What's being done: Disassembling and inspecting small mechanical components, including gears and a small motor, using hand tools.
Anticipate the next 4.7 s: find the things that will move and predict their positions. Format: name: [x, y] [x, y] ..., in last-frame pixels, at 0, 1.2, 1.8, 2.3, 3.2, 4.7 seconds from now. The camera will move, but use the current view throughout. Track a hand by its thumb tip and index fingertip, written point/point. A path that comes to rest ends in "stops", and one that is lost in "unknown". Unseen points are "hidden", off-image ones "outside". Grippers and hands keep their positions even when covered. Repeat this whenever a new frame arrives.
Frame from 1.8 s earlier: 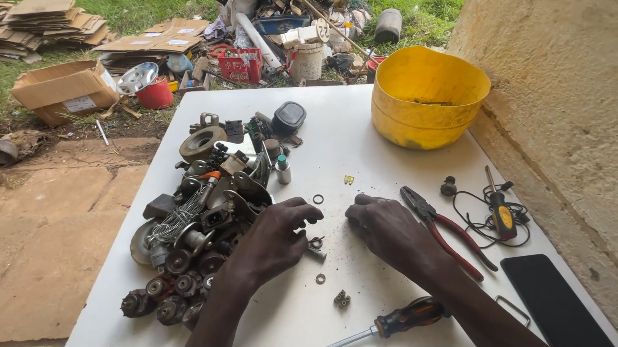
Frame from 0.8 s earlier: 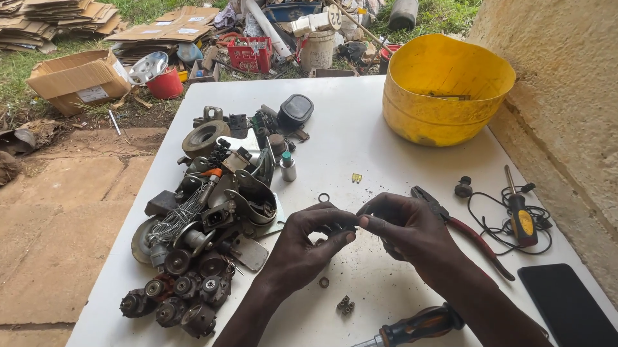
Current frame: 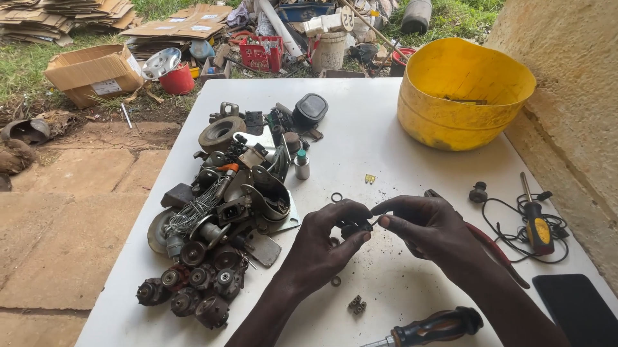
small gray connector with wire: [355, 228] [365, 217] [368, 221] [347, 199] [315, 229] hidden
small metal ring: [334, 242] [334, 242] [334, 242] [334, 242] [334, 242] [336, 225]
left hand: [369, 233]/[370, 221] [368, 231]/[366, 208] [371, 234]/[373, 213] [349, 209]/[345, 190] [315, 198]/[324, 204] [332, 224]/[335, 220]
right hand: [378, 221]/[368, 218] [397, 210]/[389, 205] [390, 216]/[378, 205] [378, 233]/[379, 229] [347, 259]/[348, 253] [367, 187]/[367, 204]

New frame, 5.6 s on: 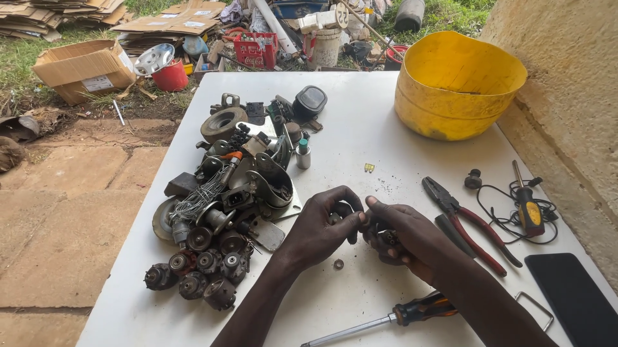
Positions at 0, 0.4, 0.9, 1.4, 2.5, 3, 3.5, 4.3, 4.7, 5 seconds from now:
small gray connector with wire: hidden hidden hidden hidden [332, 209] [349, 215] [380, 197] [389, 193] [392, 196] [379, 204]
short steel bolt: [336, 218] hidden hidden hidden [382, 204] [386, 209] [390, 213] stops
small knobbly metal terminal piece: [387, 236] [407, 221] hidden hidden [418, 218] hidden hidden hidden hidden hidden
left hand: [365, 215]/[369, 212] [331, 264]/[337, 253] [355, 228]/[358, 222] [362, 205]/[368, 211] [325, 187]/[346, 176] [325, 172]/[364, 169] [370, 201]/[386, 198] [378, 215]/[392, 212] [378, 215]/[378, 236] [367, 217]/[375, 235]
right hand: [366, 196]/[360, 228] [392, 184]/[380, 201] [362, 220]/[356, 226] [375, 209]/[367, 212] [411, 199]/[407, 203] [363, 212]/[360, 211] [388, 194]/[389, 202] [394, 192]/[380, 192] [376, 205]/[390, 204] [367, 218]/[376, 204]

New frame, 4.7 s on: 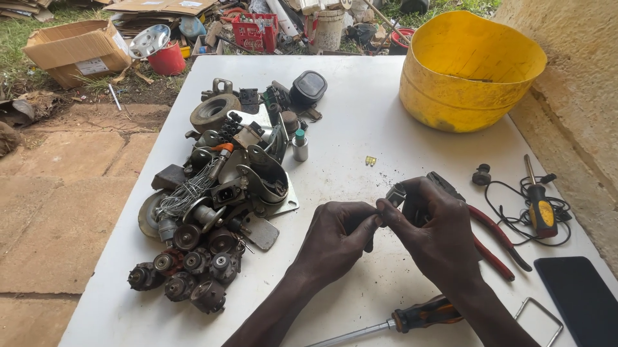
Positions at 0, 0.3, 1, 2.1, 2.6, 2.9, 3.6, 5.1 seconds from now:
small gray connector with wire: [396, 196] [381, 204] [403, 185] hidden hidden hidden hidden hidden
left hand: [380, 216]/[380, 239] [368, 217]/[376, 237] [375, 214]/[389, 222] [372, 199]/[387, 208] [362, 204]/[373, 201] [362, 203]/[373, 199] [365, 208]/[376, 203] [348, 245]/[348, 232]
right hand: [378, 205]/[393, 203] [368, 219]/[379, 204] [392, 193]/[385, 188] [420, 173]/[416, 198] [476, 29]/[478, 36] [469, 80]/[447, 83] [422, 98]/[409, 104] [376, 209]/[388, 238]

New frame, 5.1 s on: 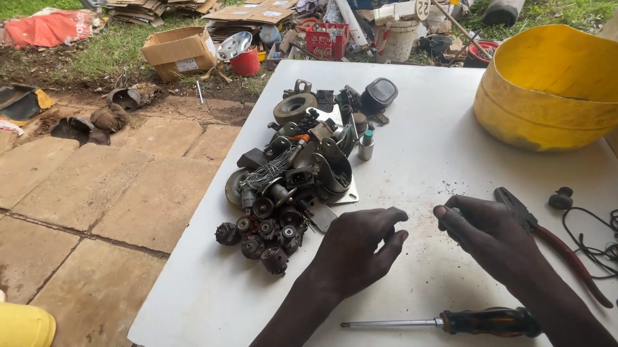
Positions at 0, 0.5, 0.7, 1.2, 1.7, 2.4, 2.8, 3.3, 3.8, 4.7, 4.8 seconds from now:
left hand: [404, 236]/[404, 225] [254, 238]/[257, 213] [285, 258]/[272, 237] [303, 244]/[295, 216] [296, 238]/[294, 227] [294, 234]/[296, 225] [289, 233]/[293, 228] [293, 236]/[294, 228] [293, 237]/[294, 226] [301, 237]/[303, 213] [304, 238]/[304, 211]
right hand: [435, 209]/[443, 239] [443, 250]/[430, 253] [444, 254]/[429, 255] [445, 247]/[432, 243] [437, 253]/[424, 250] [436, 254]/[425, 254] [436, 255]/[424, 254] [386, 255]/[377, 267] [299, 240]/[310, 251] [299, 240]/[320, 254] [298, 241]/[315, 251]

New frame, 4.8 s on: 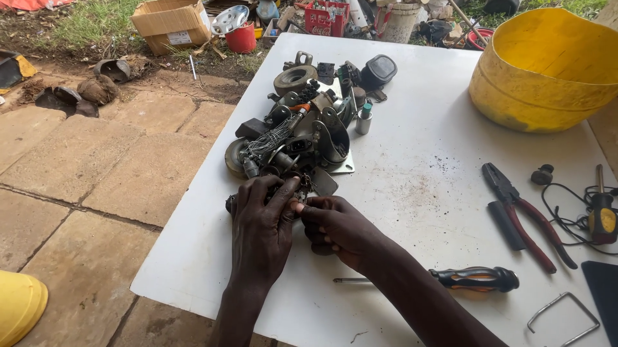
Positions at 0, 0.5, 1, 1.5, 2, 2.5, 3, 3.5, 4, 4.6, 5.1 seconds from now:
small dark motor: hidden [287, 204] [297, 210] [423, 179] [455, 164] [430, 161] [431, 168] [429, 159] [432, 166] [432, 165] [440, 162]
small metal gear: hidden hidden hidden hidden hidden [445, 150] [445, 156] [445, 149] [447, 155] [450, 158] [451, 164]
left hand: [298, 202]/[299, 177] [294, 224]/[264, 163] [290, 229]/[282, 174] [314, 225]/[294, 173] [464, 181]/[469, 158] [436, 173]/[437, 152] [436, 177]/[435, 155] [432, 172]/[434, 145] [435, 176]/[438, 155] [432, 179]/[440, 158] [445, 174]/[455, 144]
right hand: [292, 205]/[308, 215] [278, 193]/[291, 217] [294, 207]/[305, 219] [435, 163]/[426, 194] [473, 150]/[463, 190] [448, 166]/[459, 167] [434, 174]/[436, 168] [467, 158]/[493, 187] [446, 175]/[438, 165] [480, 166]/[484, 177] [465, 162]/[428, 172]

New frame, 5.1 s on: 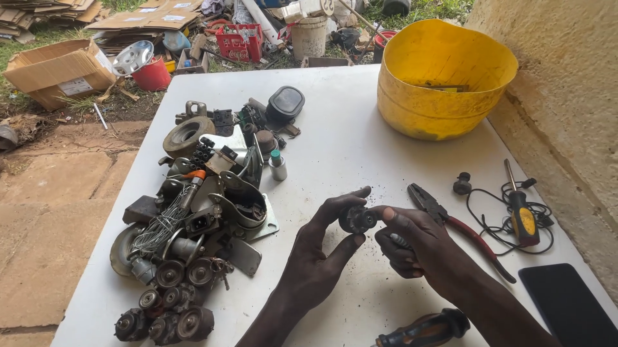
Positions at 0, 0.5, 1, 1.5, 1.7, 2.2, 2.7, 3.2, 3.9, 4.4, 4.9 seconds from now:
small dark motor: [356, 219] [358, 223] [361, 226] [357, 226] [358, 227] [344, 210] [335, 204] [344, 213] [342, 215] [347, 220] [312, 204]
small metal gear: [368, 220] [359, 217] [363, 225] [359, 225] [359, 225] [347, 205] hidden hidden hidden hidden hidden
left hand: [363, 236]/[365, 202] [362, 225]/[369, 219] [351, 220]/[363, 228] [356, 225]/[363, 231] [355, 223]/[364, 230] [354, 223]/[354, 207] [344, 211]/[348, 206] [356, 222]/[357, 215] [354, 229]/[346, 200] [355, 231]/[351, 204] [324, 206]/[325, 193]
right hand: [383, 211]/[351, 223] [368, 222]/[367, 243] [371, 218]/[383, 244] [365, 222]/[376, 250] [364, 224]/[380, 249] [389, 193]/[356, 218] [399, 226]/[370, 195] [482, 82]/[464, 93] [378, 214]/[368, 188] [360, 228]/[359, 211] [403, 346]/[400, 333]

